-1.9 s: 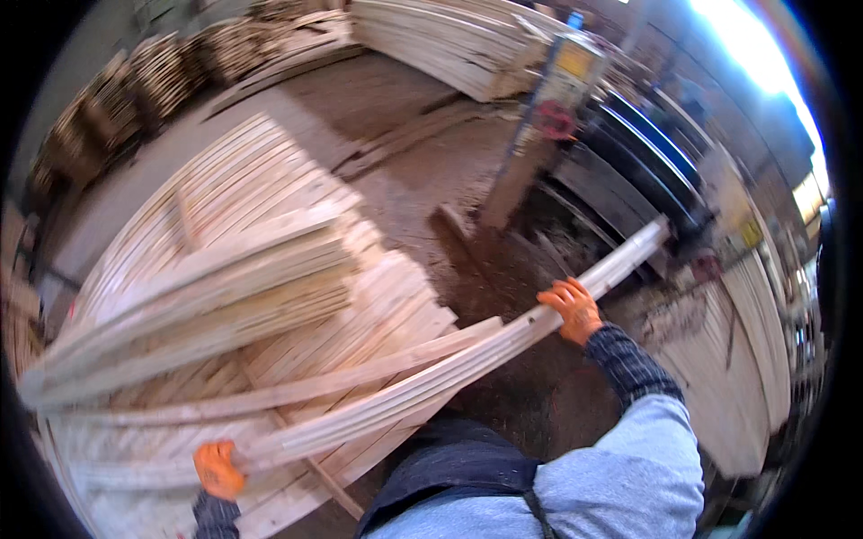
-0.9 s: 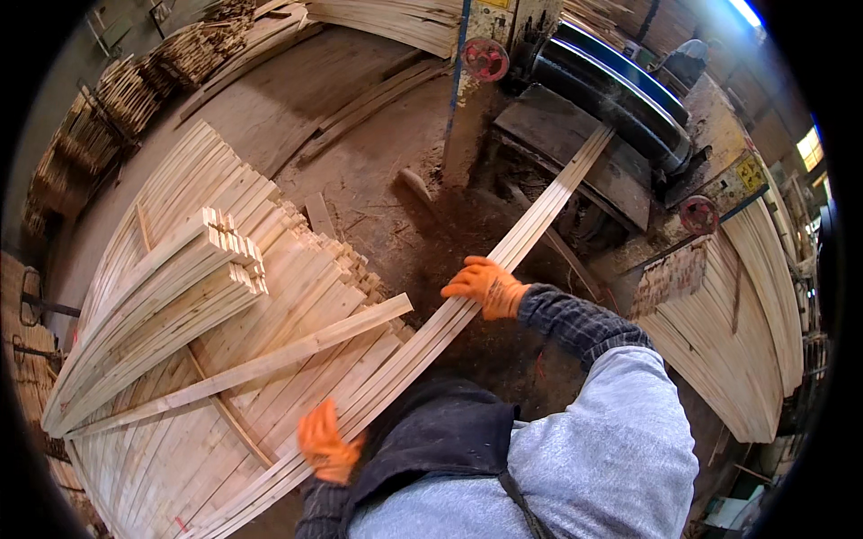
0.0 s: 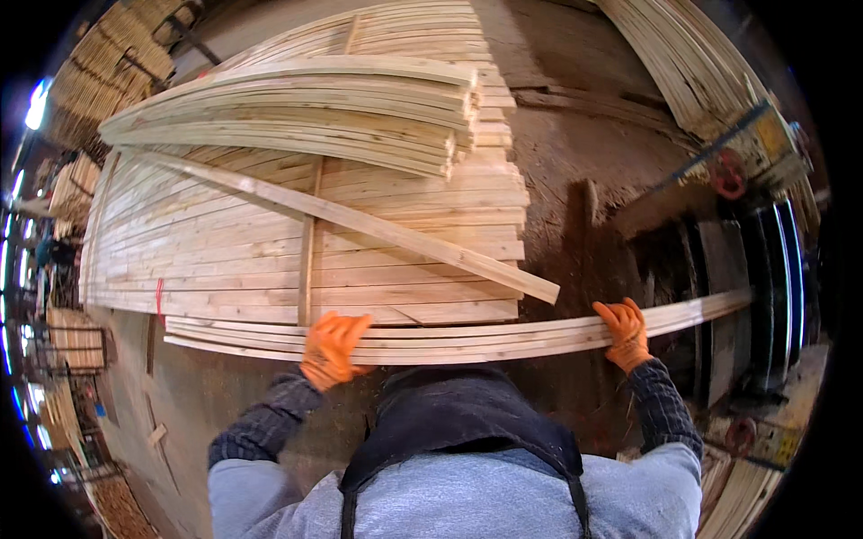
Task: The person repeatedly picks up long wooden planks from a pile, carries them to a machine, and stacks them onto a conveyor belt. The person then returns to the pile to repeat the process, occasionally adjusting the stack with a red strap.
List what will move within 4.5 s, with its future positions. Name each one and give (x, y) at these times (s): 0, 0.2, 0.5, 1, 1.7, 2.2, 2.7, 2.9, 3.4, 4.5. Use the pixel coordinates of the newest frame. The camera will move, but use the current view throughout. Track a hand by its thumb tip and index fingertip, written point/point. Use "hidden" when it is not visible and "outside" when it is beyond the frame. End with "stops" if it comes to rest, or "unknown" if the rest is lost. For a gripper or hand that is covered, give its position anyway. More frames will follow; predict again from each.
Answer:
bundle of long pale wooden planks: (458, 345) (451, 347) (379, 377) (343, 381) (367, 58) (367, 58) (367, 58) (367, 58) (367, 58) hidden
single long pale wooden plank: (344, 216) (344, 216) (327, 202) (335, 190) (331, 193) (303, 150) (362, 142) (355, 142) (330, 147) hidden
bundle of long pale wooden planks: hidden hidden hidden hidden hidden hidden (318, 144) (310, 135) (285, 137) (254, 235)
left hand: (367, 371)/(366, 316) (315, 360)/(312, 319) (374, 358)/(376, 315) (384, 370)/(382, 320) (267, 173)/(271, 172) (227, 140)/(236, 140) (274, 113)/(287, 125) (278, 112)/(288, 131) (277, 131)/(272, 124) (390, 292)/(402, 284)
right hand: (609, 345)/(597, 303) (621, 339)/(614, 301) (539, 291)/(534, 257) (518, 275)/(508, 236) (525, 295)/(528, 249) (434, 230)/(445, 182) (452, 149)/(492, 133) (456, 143)/(478, 142) (451, 148)/(479, 147) (272, 265)/(287, 235)

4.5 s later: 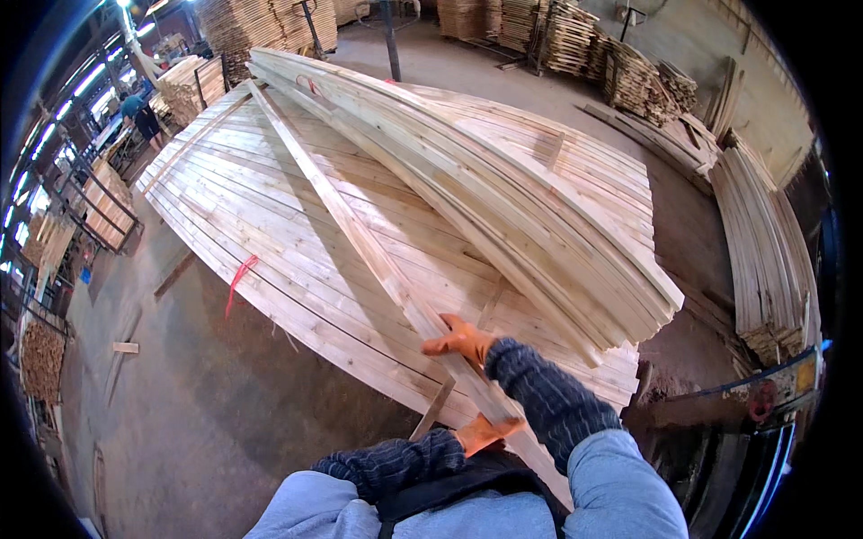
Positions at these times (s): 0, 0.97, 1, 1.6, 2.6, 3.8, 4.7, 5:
bundle of long pale wooden planks: (411, 303) (673, 422) (678, 434) (700, 516) (706, 502) (640, 463) (681, 477) (681, 477)
bundle of long pale wooden planks: hidden hidden hidden hidden hidden (478, 248) (435, 248) (418, 291)
left hand: (521, 426)/(522, 418) (408, 322)/(430, 301) (410, 331)/(432, 310) (527, 474)/(553, 451) (513, 483)/(542, 451) (464, 478)/(486, 445) (451, 243)/(453, 261) (452, 324)/(459, 324)
right hand: (424, 349)/(436, 319) (624, 514)/(643, 488) (625, 517)/(645, 490) (596, 498)/(608, 465) (560, 490)/(565, 460) (611, 326)/(603, 320) (554, 395)/(569, 346) (506, 362)/(497, 350)

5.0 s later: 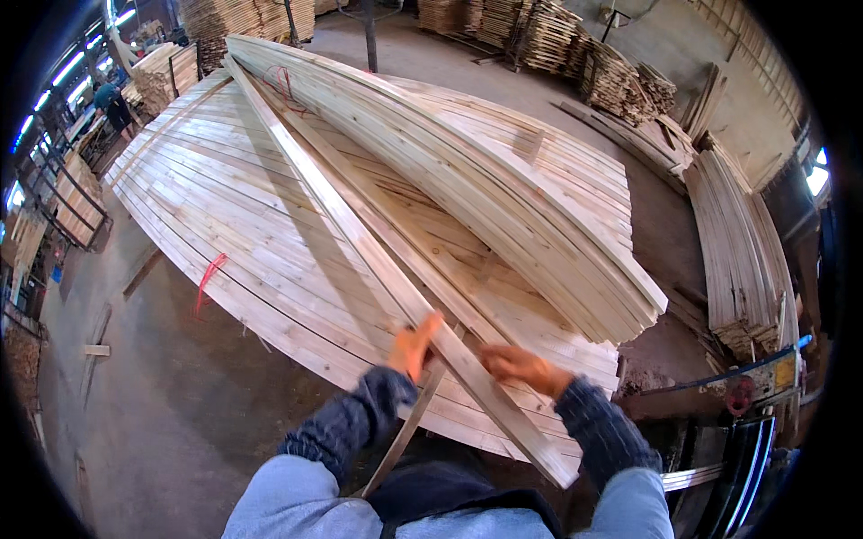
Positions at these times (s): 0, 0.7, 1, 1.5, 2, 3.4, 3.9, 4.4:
bundle of long pale wooden planks: (398, 290) (407, 298) (533, 352) (688, 485) (689, 513) (575, 510) (562, 499) (683, 428)
bundle of long pale wooden planks: (398, 236) (398, 236) (398, 236) (398, 236) (398, 236) (467, 304) (424, 271) (424, 271)
left hand: (434, 325)/(440, 324) (379, 316)/(405, 284) (356, 275)/(385, 254) (444, 407)/(470, 390) (520, 482)/(553, 453) (417, 439)/(428, 417) (414, 455)/(429, 416) (514, 328)/(512, 291)
right hand: (491, 364)/(480, 350) (518, 480)/(539, 446) (588, 510)/(606, 484) (613, 513)/(639, 484) (588, 501)/(598, 468) (540, 409)/(547, 375) (564, 304)/(588, 260) (621, 268)/(631, 246)

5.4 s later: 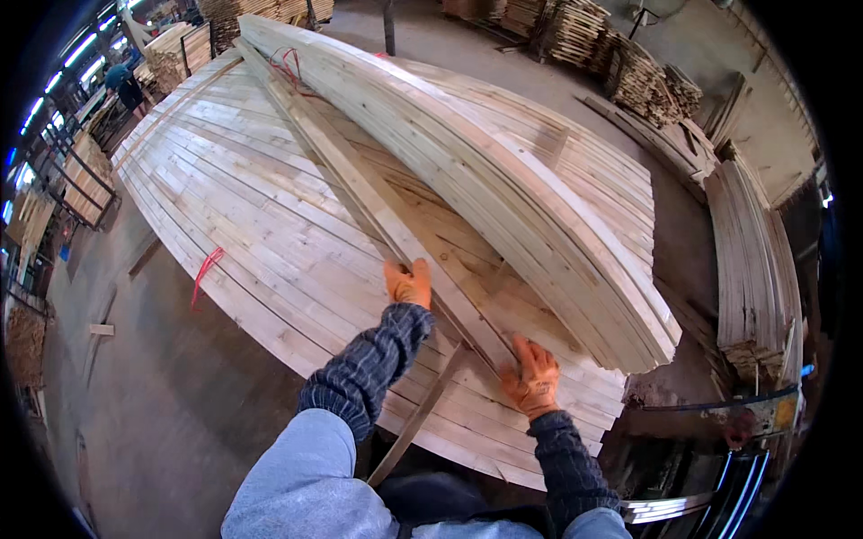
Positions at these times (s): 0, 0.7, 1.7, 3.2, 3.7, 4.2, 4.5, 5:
bundle of long pale wooden planks: (411, 256) (382, 293) (401, 277) (640, 519) (591, 515) (543, 524) (504, 497) (575, 511)
bundle of long pale wooden planks: hidden hidden hidden hidden hidden (551, 232) (535, 205) (538, 209)
left hand: (417, 261)/(397, 257) (397, 299)/(384, 300) (406, 319)/(411, 282) (562, 498)/(589, 474) (418, 445)/(439, 414) (437, 461)/(461, 422) (341, 408)/(358, 370) (404, 449)/(426, 409)
right hand: (505, 364)/(519, 336) (483, 364)/(497, 355) (458, 384)/(478, 340) (592, 502)/(604, 474) (625, 510)/(638, 489) (638, 376)/(671, 340) (624, 327)/(646, 264) (630, 338)/(647, 273)

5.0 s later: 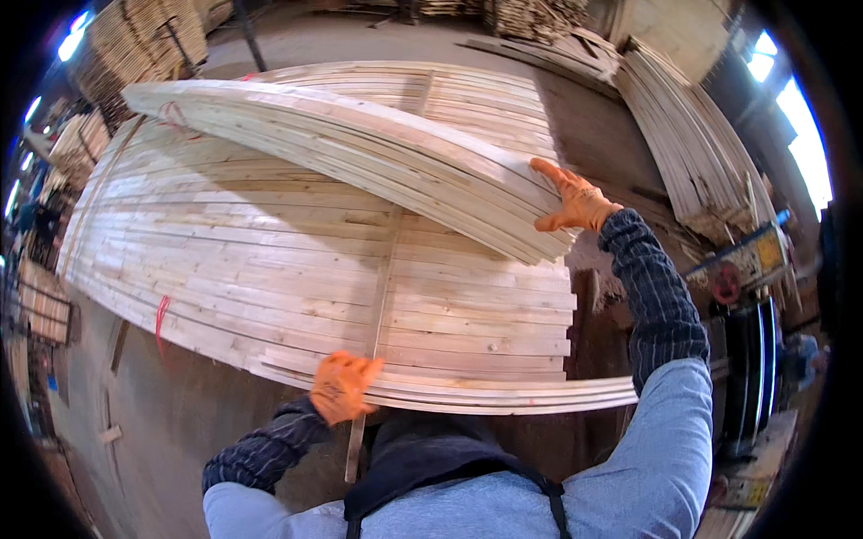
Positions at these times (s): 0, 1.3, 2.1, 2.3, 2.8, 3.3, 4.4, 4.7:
bundle of long pale wooden planks: (499, 396) (670, 425) (670, 425) (670, 425) hidden hidden hidden hidden
bundle of long pale wooden planks: (391, 141) (371, 156) (299, 267) (313, 279) (441, 332) (554, 395) (482, 397) (476, 394)
left hand: (372, 406)/(376, 361) (376, 134)/(381, 142) (456, 394)/(460, 380) (380, 346)/(380, 306) (322, 291)/(335, 263) (430, 386)/(441, 357) (418, 412)/(414, 375) (433, 413)/(433, 366)
right hand: (547, 228)/(542, 164) (569, 271)/(598, 235) (352, 322)/(354, 308) (448, 388)/(450, 347) (595, 418)/(602, 386) (632, 417)/(646, 380) (612, 361)/(610, 335) (563, 219)/(562, 164)

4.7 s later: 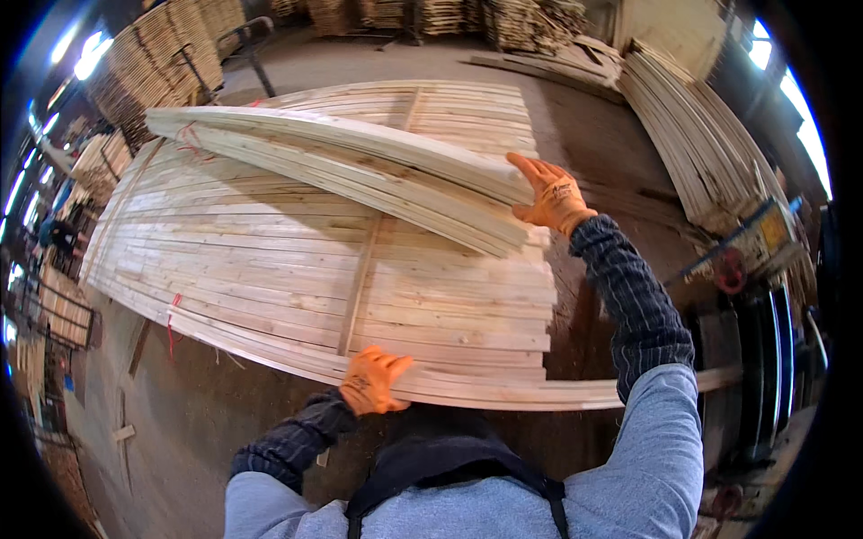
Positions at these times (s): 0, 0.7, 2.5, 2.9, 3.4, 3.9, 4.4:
bundle of long pale wooden planks: (452, 391) (462, 389) (687, 363) (687, 363) (687, 363) hidden hidden
bundle of long pale wooden planks: (378, 141) (344, 133) (418, 358) (492, 397) (540, 401) (479, 399) (419, 379)
left hand: (402, 404)/(403, 358) (347, 387)/(352, 352) (289, 296)/(309, 264) (317, 331)/(329, 307) (433, 394)/(443, 369) (424, 409)/(439, 368) (477, 413)/(491, 366)
right hand: (520, 209)/(513, 155) (509, 195)/(494, 145) (546, 452)/(555, 404) (593, 443)/(595, 408) (594, 420)/(593, 382) (609, 421)/(605, 388) (557, 408)/(539, 377)

